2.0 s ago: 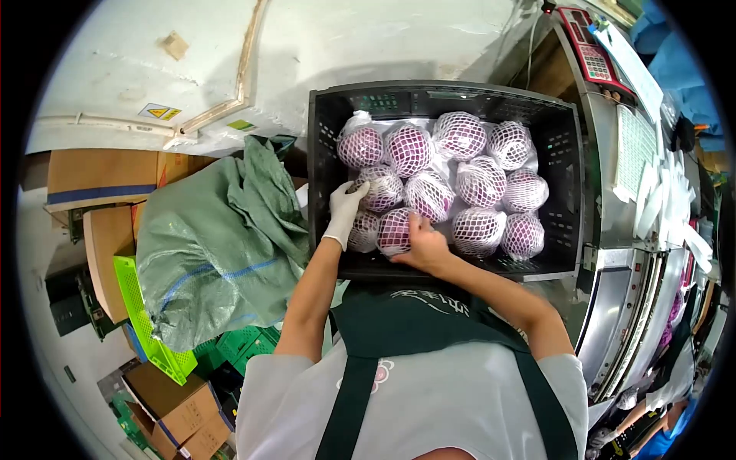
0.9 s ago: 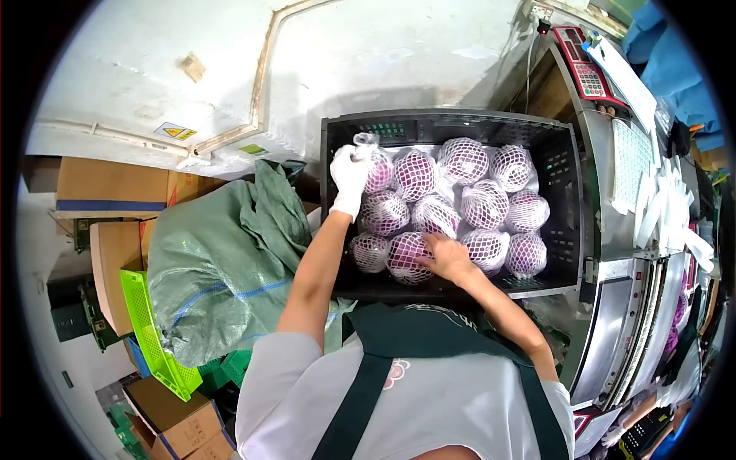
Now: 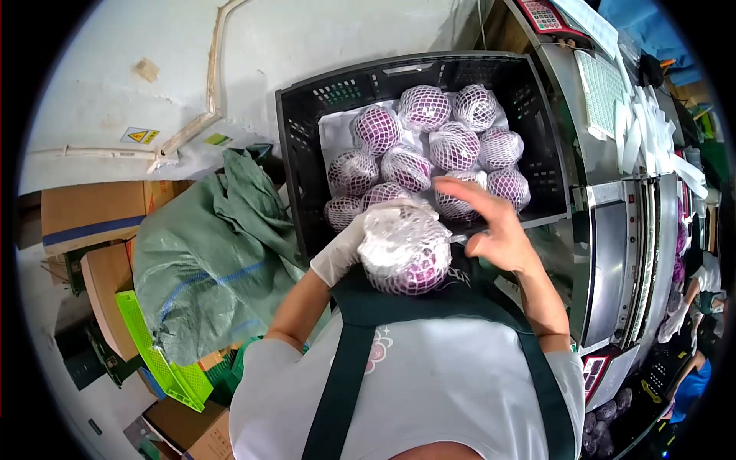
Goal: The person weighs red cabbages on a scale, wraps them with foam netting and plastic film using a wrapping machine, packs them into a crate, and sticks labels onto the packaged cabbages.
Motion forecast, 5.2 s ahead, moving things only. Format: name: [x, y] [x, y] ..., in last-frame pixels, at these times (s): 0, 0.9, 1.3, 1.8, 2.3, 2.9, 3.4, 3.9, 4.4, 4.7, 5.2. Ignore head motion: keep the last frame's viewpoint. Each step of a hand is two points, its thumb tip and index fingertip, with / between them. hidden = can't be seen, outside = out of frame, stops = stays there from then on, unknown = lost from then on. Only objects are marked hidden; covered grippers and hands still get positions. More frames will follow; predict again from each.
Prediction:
red cabbage in white foam net: [405, 248] [421, 288] [420, 295] [422, 287] [417, 214] [366, 146] [337, 120] [335, 129] [328, 130] stops
left hand: [402, 213]/[420, 211] [394, 276]/[414, 246] [399, 291]/[418, 256] [401, 288]/[424, 223] [370, 210]/[373, 160] [334, 128]/[332, 124] [316, 106]/[317, 102] [314, 118]/[309, 106] [361, 155]/[359, 142] [472, 233]/[479, 228] [523, 306]/[527, 303]
right hand: [444, 245]/[443, 195] [420, 208]/[422, 216] [407, 243]/[392, 243] [414, 225]/[397, 235] [447, 168]/[419, 176] [388, 127]/[397, 122] [344, 131]/[353, 120] [341, 131]/[350, 119] [516, 186]/[516, 183] [548, 288]/[554, 289] [547, 324]/[547, 325]

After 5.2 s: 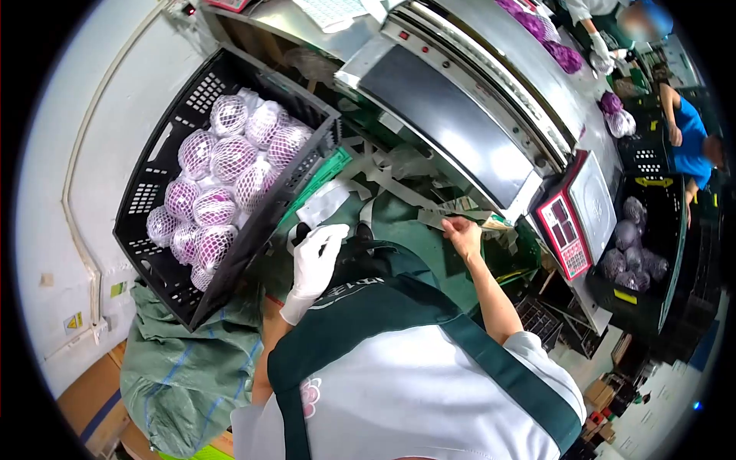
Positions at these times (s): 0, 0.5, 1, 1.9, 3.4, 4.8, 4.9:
long strip of green and white labels: [443, 220] [494, 230] [264, 237] [176, 334] [168, 295] [169, 273] [175, 274]
green and white product label: hidden hidden hidden [138, 245] [150, 229] stops
green and white product label: hidden hidden hidden hidden [208, 269] [170, 200] [170, 200]
left hand: [338, 237]/[342, 230] [372, 237]/[372, 228] [268, 258]/[244, 213] [176, 338]/[176, 329] [165, 298]/[165, 293] [167, 272]/[162, 269] [174, 273]/[170, 273]
right hand: [448, 220]/[454, 220] [498, 237]/[495, 231] [276, 249]/[264, 239] [128, 248]/[133, 235] [158, 289]/[158, 283] [163, 266]/[162, 263] [161, 258]/[162, 255]

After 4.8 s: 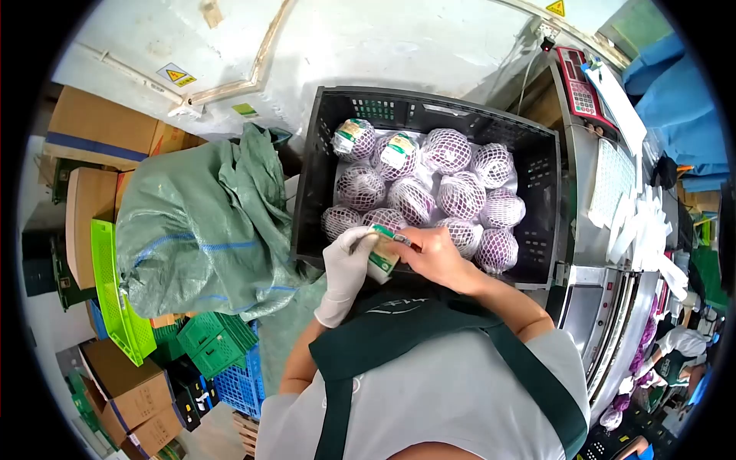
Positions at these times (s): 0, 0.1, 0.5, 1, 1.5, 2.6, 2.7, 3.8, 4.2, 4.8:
long strip of green and white labels: [384, 251] [382, 251] [378, 252] [387, 243] [426, 246] [429, 269] [429, 270] [426, 273] [397, 283] [404, 270]
green and white product label: [386, 244] [385, 246] [444, 147] stops
green and white product label: hidden hidden hidden hidden [459, 189] [494, 161] stops
green and white product label: hidden hidden hidden hidden hidden [421, 259] [420, 260] [505, 208] stops
left hand: [377, 241]/[373, 228] [374, 242]/[367, 232] [371, 269]/[367, 249] [379, 256]/[374, 234] [428, 258]/[419, 240] [425, 255]/[418, 253] [425, 258]/[415, 259] [415, 287]/[409, 255] [399, 269]/[395, 264] [407, 259]/[393, 258]
right hand: [393, 245]/[393, 240] [397, 235]/[397, 231] [446, 138]/[468, 125] [422, 189]/[418, 174] [474, 175]/[476, 172] [445, 272]/[449, 265] [448, 272]/[450, 266] [454, 253]/[447, 250] [469, 215]/[465, 218] [421, 260]/[421, 261]

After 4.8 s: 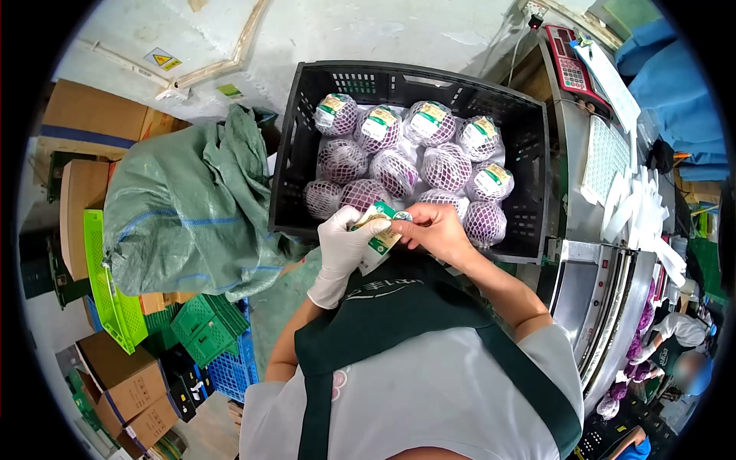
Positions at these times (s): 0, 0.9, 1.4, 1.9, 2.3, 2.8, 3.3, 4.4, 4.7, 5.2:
long strip of green and white labels: [378, 235] [375, 229] [374, 235] [340, 233] [335, 228] [335, 233] [192, 268] [310, 261] [297, 248] [302, 246]
green and white product label: [382, 228] [447, 157] [445, 166] stops
green and white product label: hidden hidden [376, 229] [399, 162] [391, 164] [396, 168] stops
green and white product label: hidden hidden hidden hidden hidden [341, 225] [334, 158] stops
green and white product label: hidden hidden hidden hidden hidden hidden hidden hidden [296, 242] [299, 159]
left hand: [381, 223]/[367, 223] [353, 236]/[356, 222] [360, 234]/[359, 209] [337, 248]/[339, 233] [328, 242]/[332, 228] [331, 231]/[324, 219] [212, 277]/[206, 269] [294, 249]/[296, 245] [289, 249]/[284, 232] [304, 261]/[299, 251]
right hand: [396, 223]/[397, 225] [420, 168]/[419, 154] [372, 232]/[376, 224] [395, 163]/[411, 145] [378, 172]/[393, 146] [338, 224]/[342, 222] [328, 153]/[340, 126] [307, 223]/[307, 218] [302, 253]/[308, 246] [300, 148]/[305, 148]

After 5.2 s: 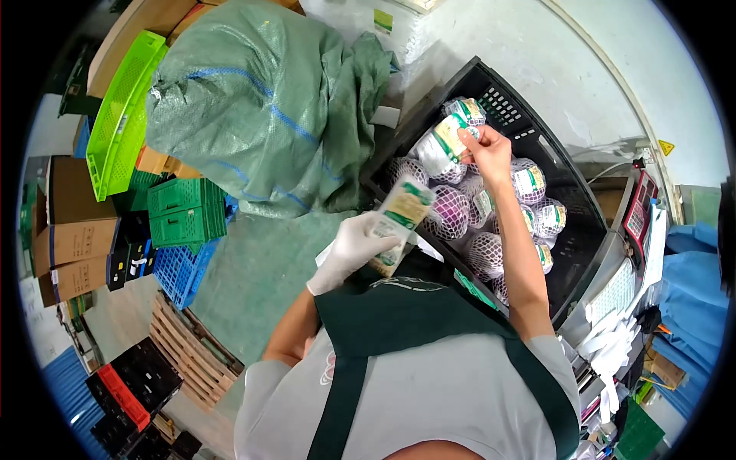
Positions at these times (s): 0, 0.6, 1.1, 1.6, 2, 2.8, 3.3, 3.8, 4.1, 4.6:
long strip of green and white labels: [399, 222] [344, 195] [407, 225] [444, 248] [380, 224] [472, 272] [467, 261] [503, 282] [514, 299] [505, 288]
green and white product label: [443, 143] [398, 178] [404, 176] stops
green and white product label: hidden hidden [410, 214] [497, 185] [456, 216] stops
green and white product label: hidden hidden hidden hidden hidden [474, 260] [494, 258] stops
green and white product label: hidden hidden hidden hidden hidden hidden [483, 249] [515, 279] [524, 295] [553, 283]
left hand: [395, 238]/[389, 223] [350, 207]/[352, 198] [408, 237]/[407, 209] [437, 260]/[433, 233] [379, 238]/[380, 224] [465, 273]/[468, 252] [456, 278]/[456, 262] [482, 301]/[494, 262] [513, 292]/[520, 276] [500, 302]/[498, 288]
right hand: [454, 136]/[455, 139] [394, 186]/[400, 158] [427, 218]/[424, 215] [521, 186]/[513, 195] [458, 208]/[476, 189] [511, 264]/[505, 263] [496, 258]/[518, 241] [527, 291]/[523, 290] [523, 307]/[524, 309] [556, 284]/[559, 286]

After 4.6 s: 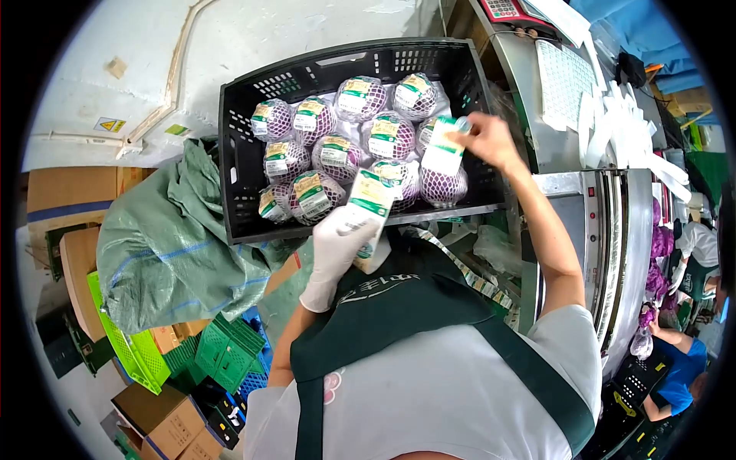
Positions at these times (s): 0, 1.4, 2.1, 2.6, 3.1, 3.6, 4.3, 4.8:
long strip of green and white labels: [368, 210] [413, 275] [497, 348] [507, 340] hidden hidden hidden hidden
sheet of small green stickers: [565, 84] [565, 84] [565, 84] [565, 84] [555, 88] [526, 87] [380, 159] [339, 179]
green and white product label: [446, 145] [446, 183] [446, 183] [446, 183] [446, 183] [446, 183] hidden hidden
left hand: [374, 226]/[365, 216] [421, 263]/[412, 257] [437, 305]/[446, 296] [423, 267]/[429, 259] [443, 182]/[444, 175] [481, 132]/[466, 101] [288, 130]/[290, 113] [228, 149]/[234, 166]
right hand: [451, 142]/[463, 138] [430, 281]/[437, 276] [528, 360]/[524, 368] [553, 360]/[544, 367] [555, 113]/[563, 117] [525, 96]/[523, 97] [362, 131]/[371, 102] [309, 149]/[319, 139]

